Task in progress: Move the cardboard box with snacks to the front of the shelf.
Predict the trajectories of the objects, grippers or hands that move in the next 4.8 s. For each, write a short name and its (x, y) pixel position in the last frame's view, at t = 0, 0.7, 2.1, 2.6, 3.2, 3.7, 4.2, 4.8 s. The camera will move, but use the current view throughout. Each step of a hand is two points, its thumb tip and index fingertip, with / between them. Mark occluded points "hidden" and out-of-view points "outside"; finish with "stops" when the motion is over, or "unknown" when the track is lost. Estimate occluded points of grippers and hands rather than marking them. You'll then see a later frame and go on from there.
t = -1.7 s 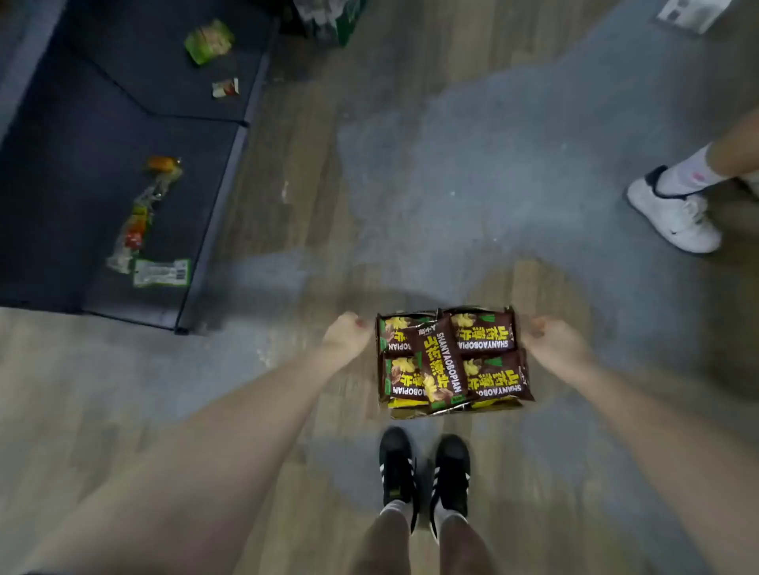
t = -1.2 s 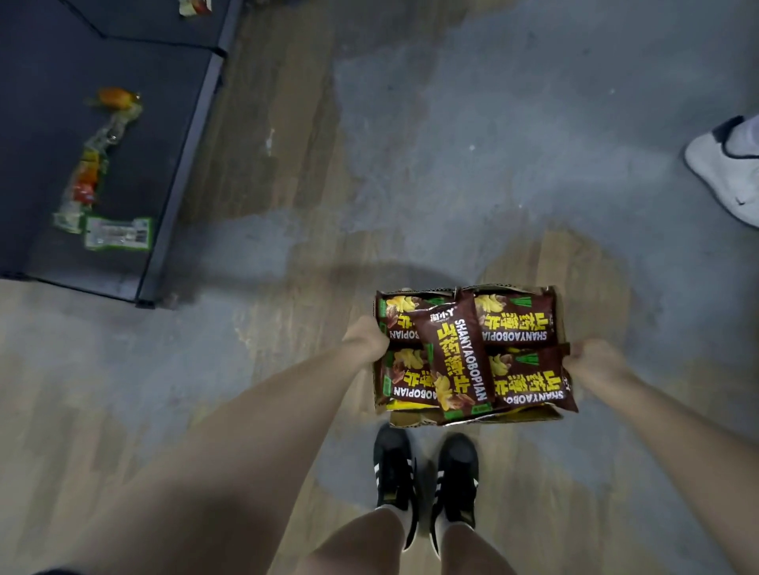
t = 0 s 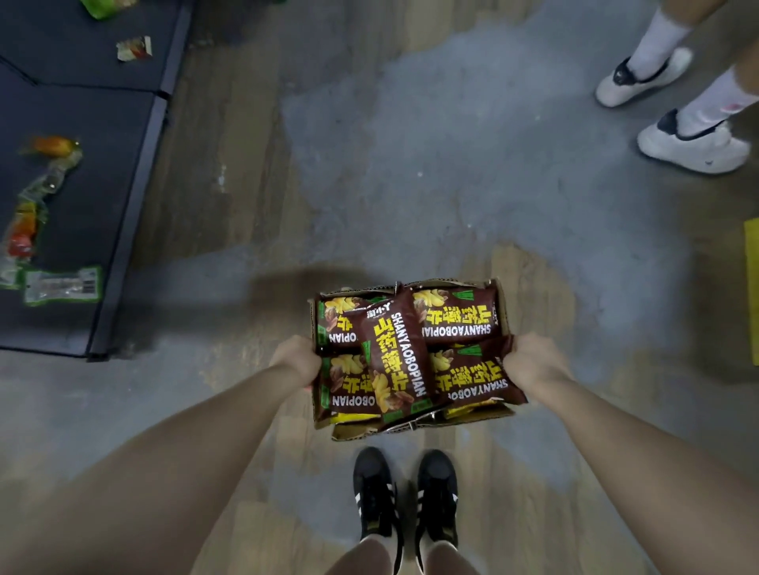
cardboard box of snacks: (412, 359) outside outside outside outside outside outside outside
left hand: (315, 357)/(323, 367) outside outside outside outside outside outside outside
right hand: (513, 353)/(510, 366) outside outside outside outside outside outside outside

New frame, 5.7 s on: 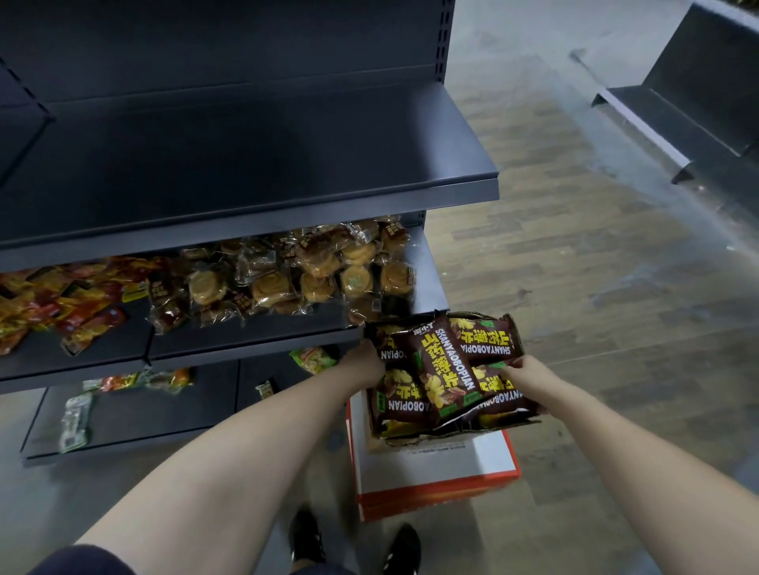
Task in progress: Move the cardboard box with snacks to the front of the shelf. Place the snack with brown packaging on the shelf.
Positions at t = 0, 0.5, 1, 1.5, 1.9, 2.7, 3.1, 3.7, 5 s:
cardboard box of snacks: (448, 379) (447, 381) (438, 380) (422, 392) (427, 384) (417, 394) (417, 394) (417, 394) hidden
brown snack bag: (442, 368) (442, 368) (442, 368) (442, 368) (442, 368) (406, 392) (400, 378) (431, 339) (301, 151)
brown snack bag: (393, 344) (393, 344) (393, 344) (393, 344) (393, 344) (366, 346) (369, 346) (374, 342) (76, 21)
left hand: (388, 356)/(378, 346) (365, 359)/(343, 345) (354, 351)/(357, 360) (343, 356)/(342, 364) (355, 345)/(331, 333) (366, 364)/(370, 342) (367, 372)/(371, 329) (370, 363)/(372, 326) (169, 63)/outside
right hand: (498, 369)/(498, 374) (529, 374)/(530, 375) (520, 371)/(515, 379) (503, 379)/(497, 386) (513, 374)/(508, 384) (380, 354)/(407, 337) (379, 399)/(406, 336) (424, 359)/(446, 313) (234, 74)/(262, 94)

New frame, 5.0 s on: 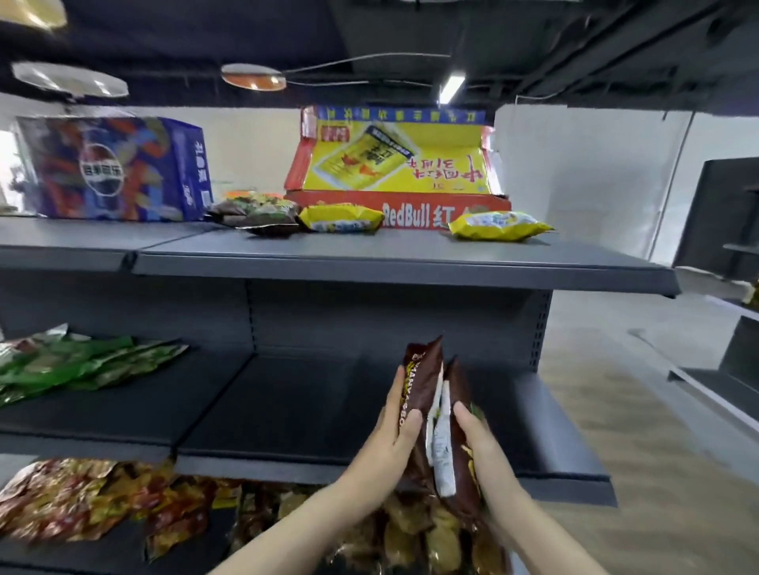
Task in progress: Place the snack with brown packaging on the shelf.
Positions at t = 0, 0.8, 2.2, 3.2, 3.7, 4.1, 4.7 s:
brown snack bag: (458, 441) (304, 352) (300, 352) (277, 340) (277, 345) stops
brown snack bag: (419, 409) (263, 327) (293, 335) (282, 320) (288, 310) stops
left hand: (424, 406)/(404, 361) (284, 339)/(259, 303) (306, 365)/(274, 333) (281, 371)/(271, 320) (281, 356)/(280, 342) (275, 339)/(278, 344) (277, 340)/(278, 349)
right hand: (444, 405)/(435, 396) (312, 340)/(330, 343) (307, 341)/(327, 335) (277, 337)/(296, 325) (280, 337)/(295, 338) (273, 356)/(285, 340) (273, 366)/(292, 354)

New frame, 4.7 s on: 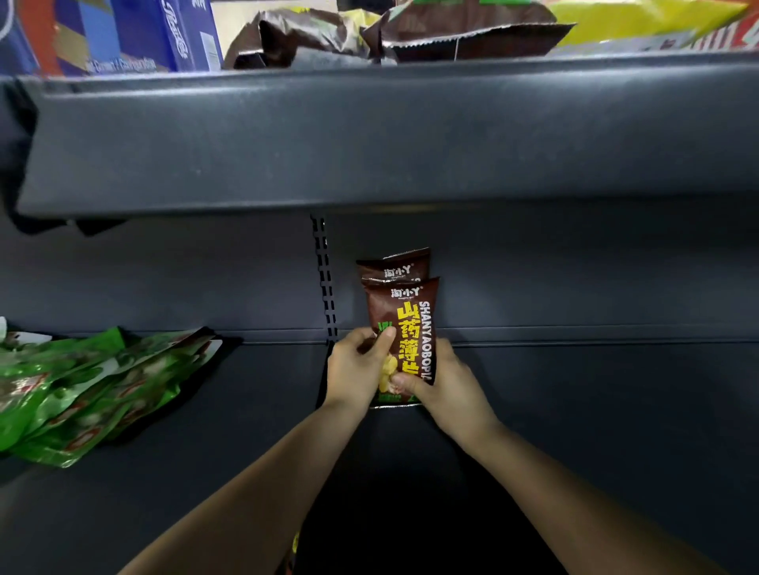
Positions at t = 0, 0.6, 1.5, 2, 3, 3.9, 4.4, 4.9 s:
left hand: (389, 327)/(387, 340) (342, 380)/(332, 359) outside outside outside outside outside outside
right hand: (392, 375)/(413, 347) (458, 366)/(464, 346) outside outside outside outside outside outside

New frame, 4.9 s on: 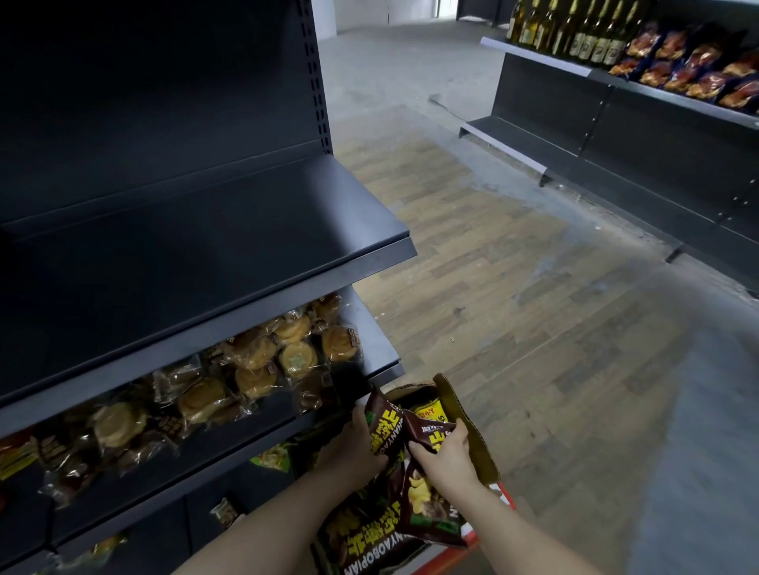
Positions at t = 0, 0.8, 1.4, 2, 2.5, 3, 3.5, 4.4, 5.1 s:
brown snack bag: (382, 429) (359, 411) (331, 389) (78, 373) outside outside outside outside outside
brown snack bag: (429, 480) (410, 412) (372, 400) (156, 362) outside outside outside outside outside
left hand: (390, 454)/(364, 399) (360, 367)/(379, 390) (320, 319)/(321, 314) (117, 338)/(122, 300) outside outside outside outside outside
right hand: (408, 440)/(462, 416) (410, 363)/(379, 385) (350, 340)/(328, 358) (159, 279)/(167, 309) outside outside outside outside outside

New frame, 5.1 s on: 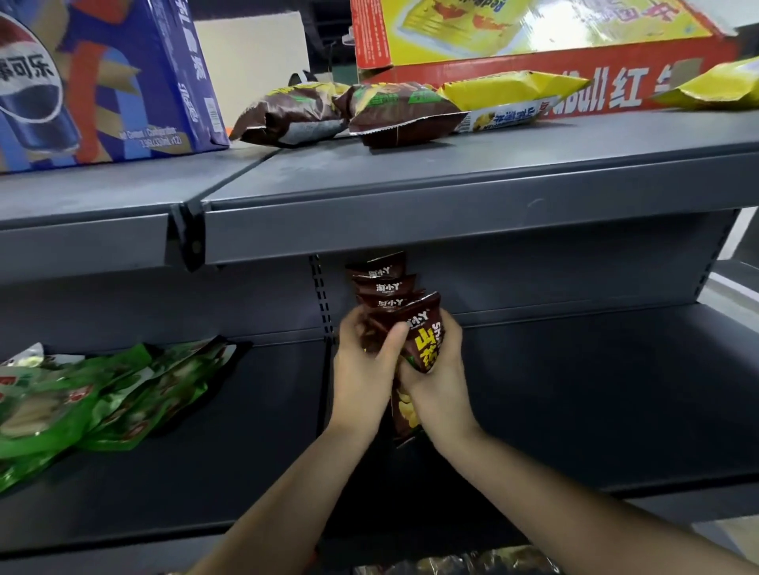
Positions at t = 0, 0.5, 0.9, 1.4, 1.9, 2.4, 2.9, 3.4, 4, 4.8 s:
brown snack bag: (382, 318) (387, 301) stops
brown snack bag: (415, 362) (400, 371) (395, 364) (392, 363) (393, 360) (394, 359) (389, 359) (390, 355) (390, 363) (390, 363)
left hand: (402, 322)/(380, 307) (392, 313)/(399, 315) (365, 326)/(380, 327) (401, 343)/(385, 322) (417, 387)/(380, 335) (415, 374)/(377, 322) (405, 368)/(378, 328) (395, 410)/(384, 342) (376, 395)/(355, 349) (679, 545)/(734, 557)
right hand: (389, 359)/(426, 307) (369, 384)/(403, 357) (370, 370)/(424, 340) (366, 403)/(405, 331) (375, 414)/(411, 329) (382, 401)/(391, 329) (377, 394)/(390, 325) (388, 408)/(394, 340) (423, 360)/(425, 357) (733, 493)/(727, 521)

